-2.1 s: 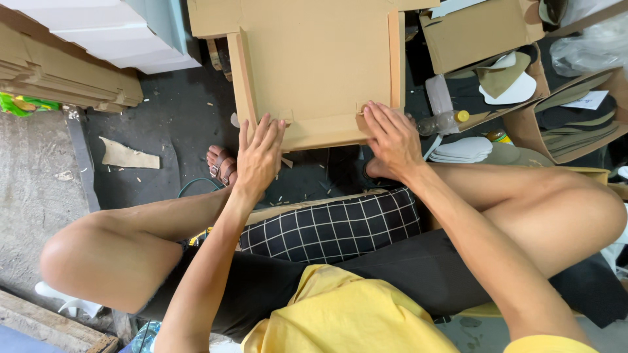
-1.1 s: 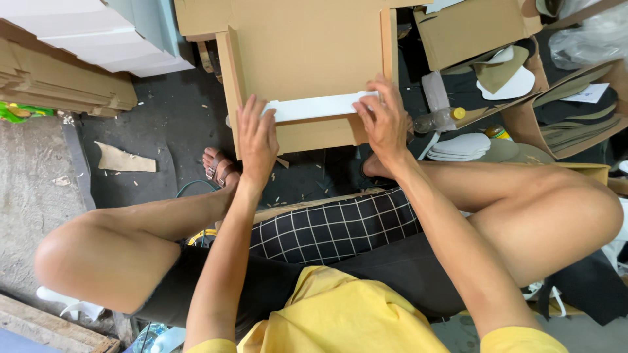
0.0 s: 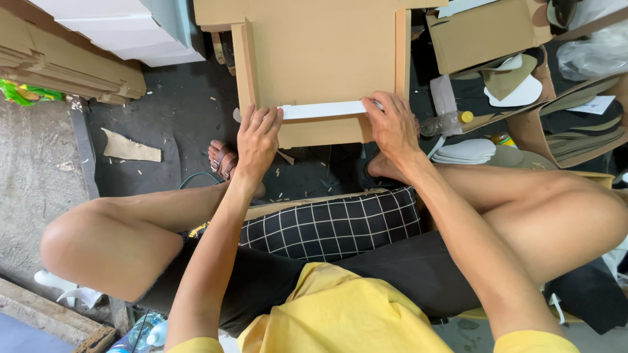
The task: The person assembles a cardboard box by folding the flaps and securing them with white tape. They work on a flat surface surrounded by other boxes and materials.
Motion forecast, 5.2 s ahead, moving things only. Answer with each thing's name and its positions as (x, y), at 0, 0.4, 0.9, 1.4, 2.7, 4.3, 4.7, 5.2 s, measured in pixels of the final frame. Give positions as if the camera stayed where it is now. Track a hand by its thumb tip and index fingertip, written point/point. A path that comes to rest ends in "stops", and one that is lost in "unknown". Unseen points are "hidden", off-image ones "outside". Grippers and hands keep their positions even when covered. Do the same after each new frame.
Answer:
brown and white foldable cardboard box: (322, 39) (322, 38) (323, 38) (324, 48) (323, 44) outside (341, 12) (336, 12)
left hand: (275, 120)/(282, 110) (272, 117)/(282, 109) (277, 122)/(283, 113) (280, 116)/(286, 114) (287, 120)/(282, 118) outside (245, 66)/(223, 67) (261, 105)/(254, 82)
right hand: (367, 108)/(365, 101) (364, 108)/(363, 101) (361, 111)/(361, 105) (362, 108)/(363, 110) (373, 112)/(376, 108) outside (461, 109)/(453, 99) (260, 99)/(269, 49)

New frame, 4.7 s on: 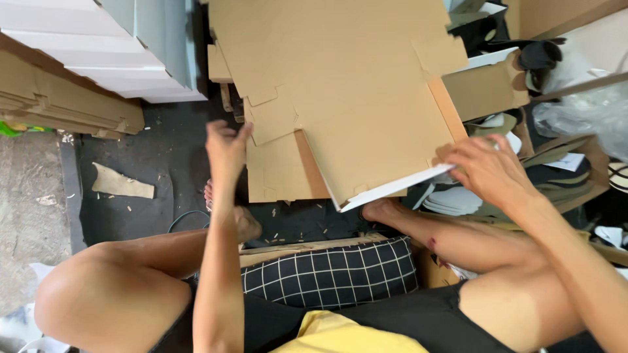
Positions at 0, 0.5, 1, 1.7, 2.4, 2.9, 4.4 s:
brown and white foldable cardboard box: (343, 78) (340, 81) (329, 67) (329, 82) (324, 78) stops
left hand: (250, 125)/(226, 123) (263, 159)/(258, 138) (263, 160)/(246, 133) (327, 172)/(318, 137) (314, 159)/(314, 156) (312, 163)/(321, 146) (312, 178)/(321, 144)
right hand: (455, 173)/(448, 163) (265, 157)/(276, 112) (333, 126)/(340, 137) (355, 132)/(373, 106) (371, 37)/outside (377, 41)/(421, 12) (396, 51)/(394, 39)

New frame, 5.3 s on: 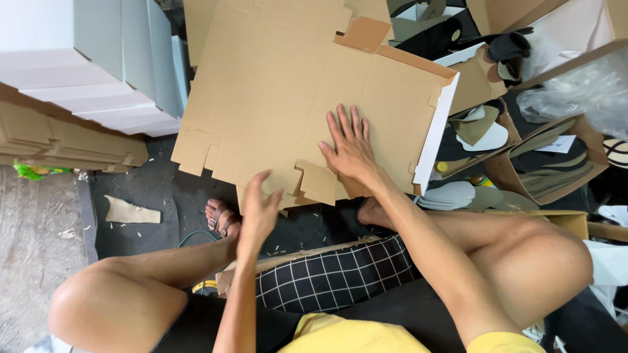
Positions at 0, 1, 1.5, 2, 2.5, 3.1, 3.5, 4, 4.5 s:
brown and white foldable cardboard box: (304, 98) (310, 99) (299, 95) (300, 93) (305, 102) (301, 116) (296, 114) (292, 108) (286, 102)
left hand: (281, 191)/(268, 172) (279, 209)/(257, 167) (277, 174)/(262, 164) (259, 151)/(252, 151) (277, 162)/(269, 183) (311, 175)/(300, 171) (244, 180)/(228, 184) (258, 191)/(252, 205) (264, 176)/(257, 168)
right hand: (320, 145)/(328, 115) (317, 194)/(304, 164) (331, 147)/(331, 153) (330, 134)/(334, 105) (339, 135)/(346, 150) (372, 122)/(404, 100) (382, 118)/(381, 96) (288, 236)/(267, 186) (294, 187)/(303, 182)

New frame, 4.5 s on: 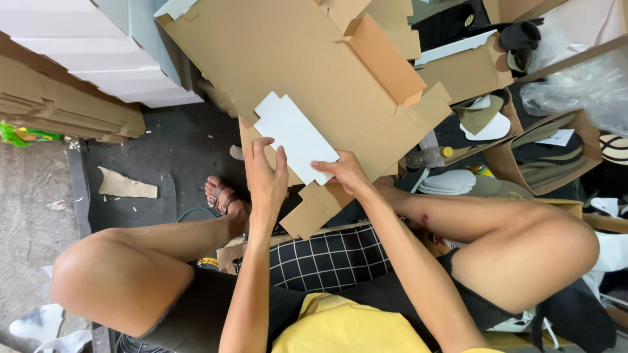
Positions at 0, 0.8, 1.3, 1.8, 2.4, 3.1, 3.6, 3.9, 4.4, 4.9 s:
brown and white foldable cardboard box: (304, 74) (315, 60) (321, 55) (320, 52) (322, 58) (324, 67) (329, 69) (329, 66) (336, 82) (327, 83)
left hand: (279, 149)/(271, 140) (269, 133)/(281, 127) (271, 119)/(284, 114) (266, 107)/(286, 91) (276, 134)/(260, 119) (352, 187)/(345, 162) (310, 170)/(316, 163) (295, 172)/(303, 167) (331, 191)/(303, 167) (289, 191)/(281, 170)
right hand: (306, 163)/(314, 160) (362, 178)/(348, 156) (365, 143)/(352, 146) (359, 137)/(350, 145) (350, 145)/(345, 157) (369, 160)/(390, 137) (344, 191)/(341, 165) (358, 157)/(363, 159) (316, 212)/(313, 205) (421, 142)/(435, 145)

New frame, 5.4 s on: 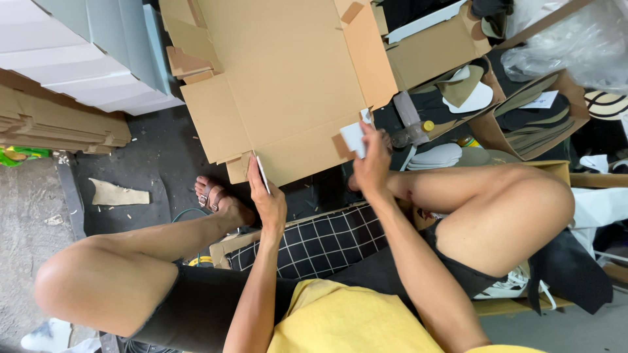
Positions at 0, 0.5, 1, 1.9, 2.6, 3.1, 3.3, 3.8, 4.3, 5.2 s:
brown and white foldable cardboard box: (285, 69) (290, 72) (298, 53) (294, 65) (285, 67) (291, 66) (291, 67) (291, 71) (294, 72) (295, 76)
left hand: (265, 180)/(254, 157) (228, 156)/(217, 141) (198, 79)/(201, 67) (296, 137)/(294, 139) (282, 133)/(282, 129) (287, 134)/(289, 133) (290, 140)/(293, 136) (289, 143)/(294, 138) (294, 144)/(301, 137) (291, 146)/(300, 143)
right hand: (362, 147)/(361, 142) (375, 185)/(374, 161) (334, 183)/(334, 183) (339, 153)/(337, 152) (327, 148)/(324, 148) (325, 150)/(321, 149) (323, 148)/(320, 149) (322, 149)/(317, 148) (328, 147)/(323, 149) (324, 143)/(321, 145)

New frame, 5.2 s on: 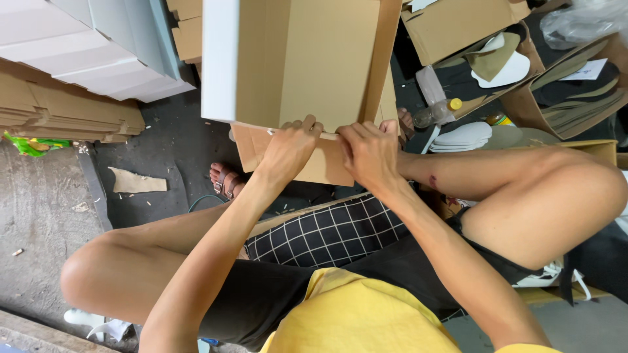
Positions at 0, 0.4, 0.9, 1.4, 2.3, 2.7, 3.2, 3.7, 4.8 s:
brown and white foldable cardboard box: (309, 61) (313, 59) (313, 65) (315, 69) (318, 72) (316, 66) (327, 73) (321, 81) (319, 87)
left hand: (306, 135)/(315, 132) (303, 136)/(321, 132) (304, 138)/(321, 139) (307, 142)/(322, 142) (318, 136)/(328, 134) (337, 147)/(334, 138) (361, 148)/(363, 150) (364, 148)/(370, 149) (366, 146)/(379, 136)
right hand: (342, 132)/(338, 134) (343, 137)/(339, 142) (339, 137)/(338, 143) (342, 142)/(339, 146) (346, 139)/(344, 146) (377, 151)/(403, 131) (367, 167)/(369, 156) (378, 155)/(376, 148) (371, 159)/(381, 144)

